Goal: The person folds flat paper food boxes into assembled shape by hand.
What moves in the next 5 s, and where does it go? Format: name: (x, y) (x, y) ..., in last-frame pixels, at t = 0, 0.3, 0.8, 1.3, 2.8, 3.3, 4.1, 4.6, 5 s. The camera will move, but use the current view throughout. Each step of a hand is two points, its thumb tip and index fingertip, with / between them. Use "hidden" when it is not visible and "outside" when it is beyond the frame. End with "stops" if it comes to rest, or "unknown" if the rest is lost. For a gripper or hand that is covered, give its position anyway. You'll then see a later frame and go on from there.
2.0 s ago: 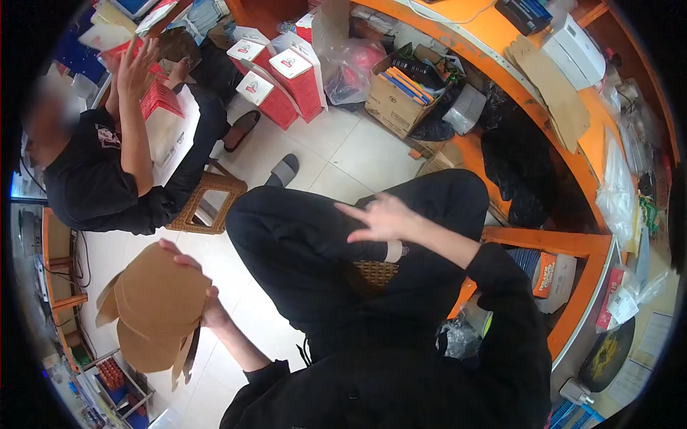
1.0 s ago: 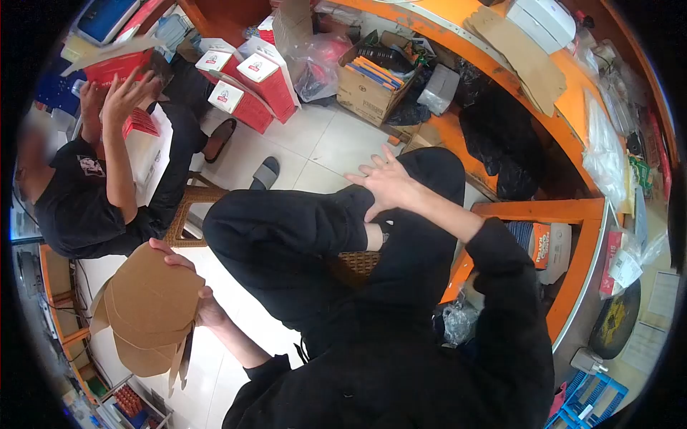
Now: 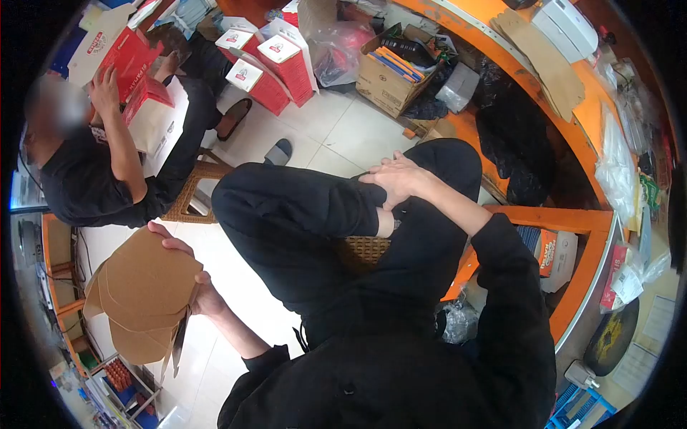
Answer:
stack of folded brown paper boxes: (144, 294) (140, 303) (141, 307) (154, 265) (165, 235) (161, 244) (354, 211) (377, 194) (395, 234)
left hand: (150, 310)/(149, 226) (147, 320)/(142, 240) (150, 321)/(147, 249) (155, 277)/(165, 203) (163, 258)/(189, 178) (159, 265)/(182, 188) (289, 204)/(326, 191) (338, 192)/(360, 191) (372, 237)/(362, 207)
right hand: (390, 210)/(364, 180) (337, 272)/(333, 267) (338, 281)/(336, 278) (576, 206)/(576, 210) (470, 212)/(488, 191) (588, 225)/(616, 235) (431, 172)/(429, 157) (468, 157)/(435, 170) (447, 225)/(435, 220)

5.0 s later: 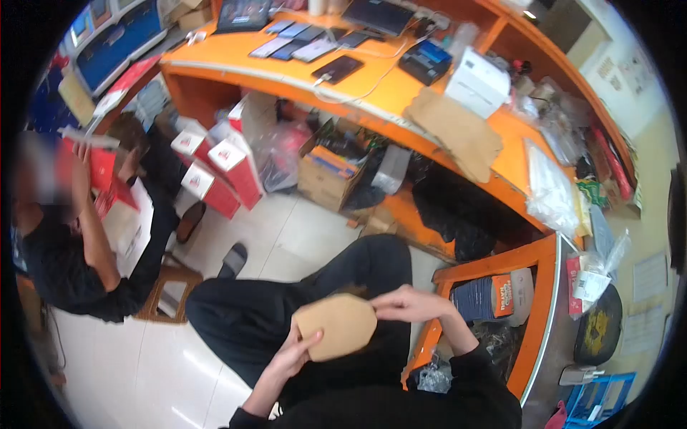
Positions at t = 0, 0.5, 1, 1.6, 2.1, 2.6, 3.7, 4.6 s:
stack of folded brown paper boxes: (336, 327) (342, 346) (323, 343) stops
brown paper food box: (456, 131) (457, 128) (455, 126) (364, 151) (292, 249) (272, 240) (279, 237) (269, 249)
left hand: (321, 331)/(310, 308) (319, 344)/(317, 331) (276, 330)/(276, 313) (269, 303)/(238, 263) (269, 254)/(235, 232) (300, 241)/(292, 211) (244, 226)/(248, 220) (292, 241)/(294, 237)
right hand: (378, 312)/(369, 309) (444, 153)/(449, 134) (449, 148)/(453, 148) (419, 206)/(409, 200) (329, 253)/(341, 257) (305, 238)/(300, 237) (293, 254)/(292, 246) (304, 233)/(310, 223)

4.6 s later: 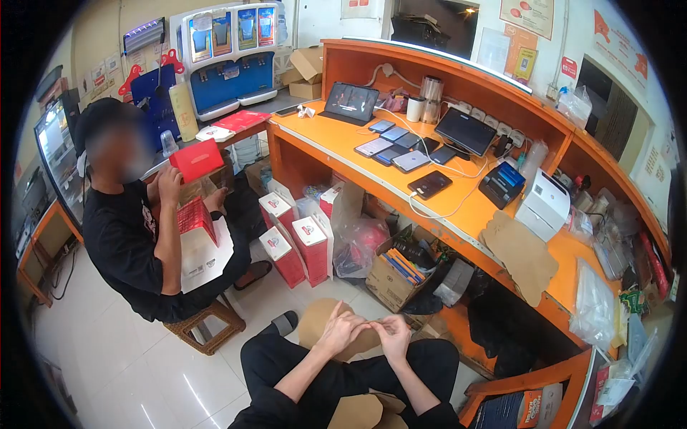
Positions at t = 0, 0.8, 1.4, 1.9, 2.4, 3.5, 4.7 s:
brown paper food box: (336, 328) (351, 314) (347, 345) (339, 338) (343, 311) (345, 314) (357, 335)
left hand: (364, 327)/(366, 324) (374, 338)/(376, 307) (369, 331)/(369, 324) (367, 335)/(367, 331) (312, 296)/(323, 298) (335, 306)/(337, 299) (361, 328)/(362, 323)
right hand: (375, 324)/(382, 317) (374, 330)/(369, 327) (376, 327)/(373, 327) (371, 330)/(372, 328) (379, 321)/(387, 307) (381, 317)/(391, 315) (379, 329)/(372, 315)

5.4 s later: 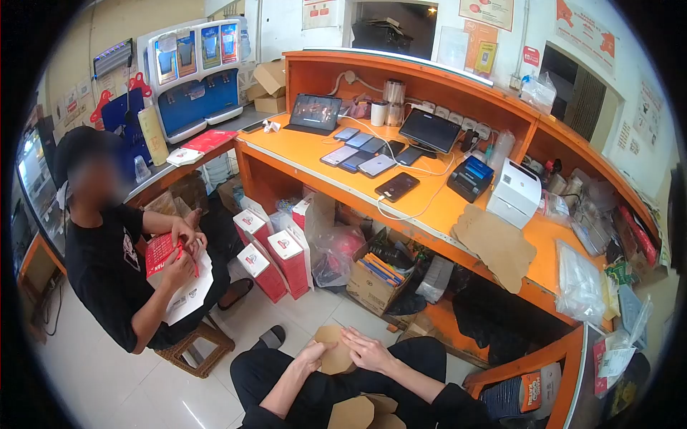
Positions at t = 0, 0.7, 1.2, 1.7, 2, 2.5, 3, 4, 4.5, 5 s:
brown paper food box: (335, 350) (331, 336) (337, 337) (333, 320) (335, 324) (334, 329) (335, 341) (336, 321) stops
left hand: (337, 343)/(338, 333) (326, 327)/(328, 320) (325, 327)/(329, 319) (322, 321)/(333, 314) (337, 328)/(336, 324) (340, 331)/(343, 328) (353, 349)/(353, 346) (338, 328)/(341, 325) (331, 325)/(333, 326) (328, 325)/(329, 327)
right hand: (354, 346)/(343, 337) (341, 350)/(335, 330) (343, 350)/(340, 339) (351, 334)/(356, 330) (353, 335)/(356, 332) (354, 339)/(359, 338) (349, 341)/(346, 319) (356, 340)/(359, 334) (352, 329)/(356, 330) (352, 331)/(356, 331)

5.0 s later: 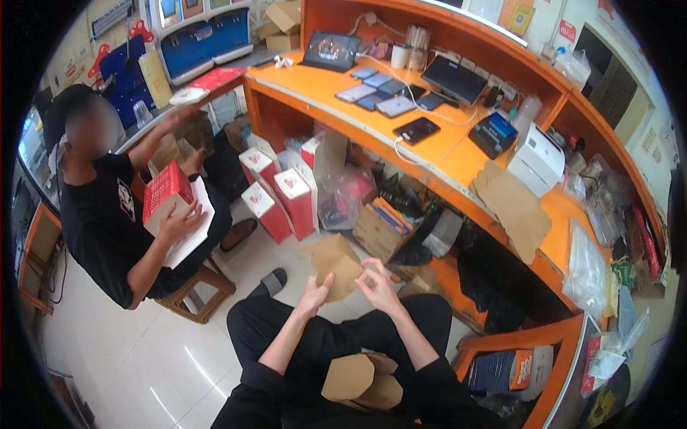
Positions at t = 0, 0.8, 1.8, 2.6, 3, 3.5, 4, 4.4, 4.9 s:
brown paper food box: (337, 268) (336, 267) (342, 310) (340, 306) (341, 307) (345, 308) (356, 310) (395, 303) (453, 341)
left hand: (333, 274)/(334, 275) (335, 275)/(338, 274) (348, 300)/(347, 299) (341, 296)/(343, 287) (343, 296)/(345, 286) (344, 301)/(349, 290) (364, 319)/(366, 280) (376, 342)/(357, 271) (349, 395)/(373, 330)
right hand: (358, 281)/(363, 282) (357, 281)/(362, 282) (349, 308)/(340, 292) (360, 298)/(344, 286) (365, 302)/(351, 294) (362, 296)/(354, 282) (371, 328)/(369, 261) (416, 338)/(443, 275) (444, 355)/(449, 321)

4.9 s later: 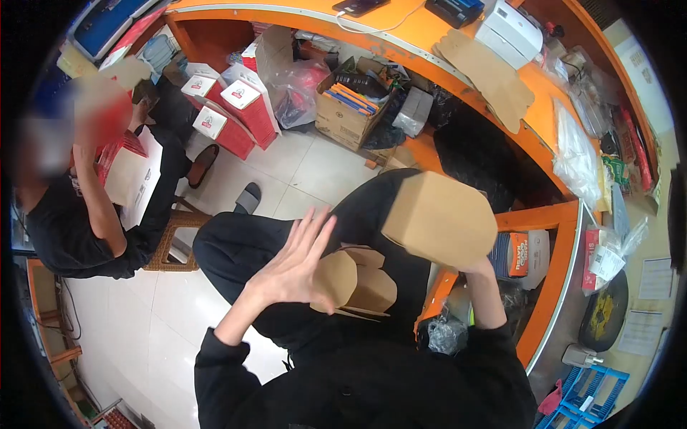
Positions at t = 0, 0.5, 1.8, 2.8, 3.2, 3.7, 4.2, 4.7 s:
stack of folded brown paper boxes: (354, 282) (356, 277) (363, 267) (359, 268) (354, 296) (341, 295) stops
brown paper food box: (440, 220) hidden hidden (374, 271) (365, 294) (352, 291) stops
flat brown paper box blank: (487, 78) (487, 78) (487, 78) (487, 78) (488, 73) (488, 74) (322, 97) (336, 236)
left hand: (333, 304)/(338, 217) (332, 309)/(340, 245) (333, 296)/(339, 255) (341, 303)/(332, 243) (330, 329)/(317, 273) (317, 322)/(289, 242) (351, 239)/(334, 187) (333, 209)/(328, 195)

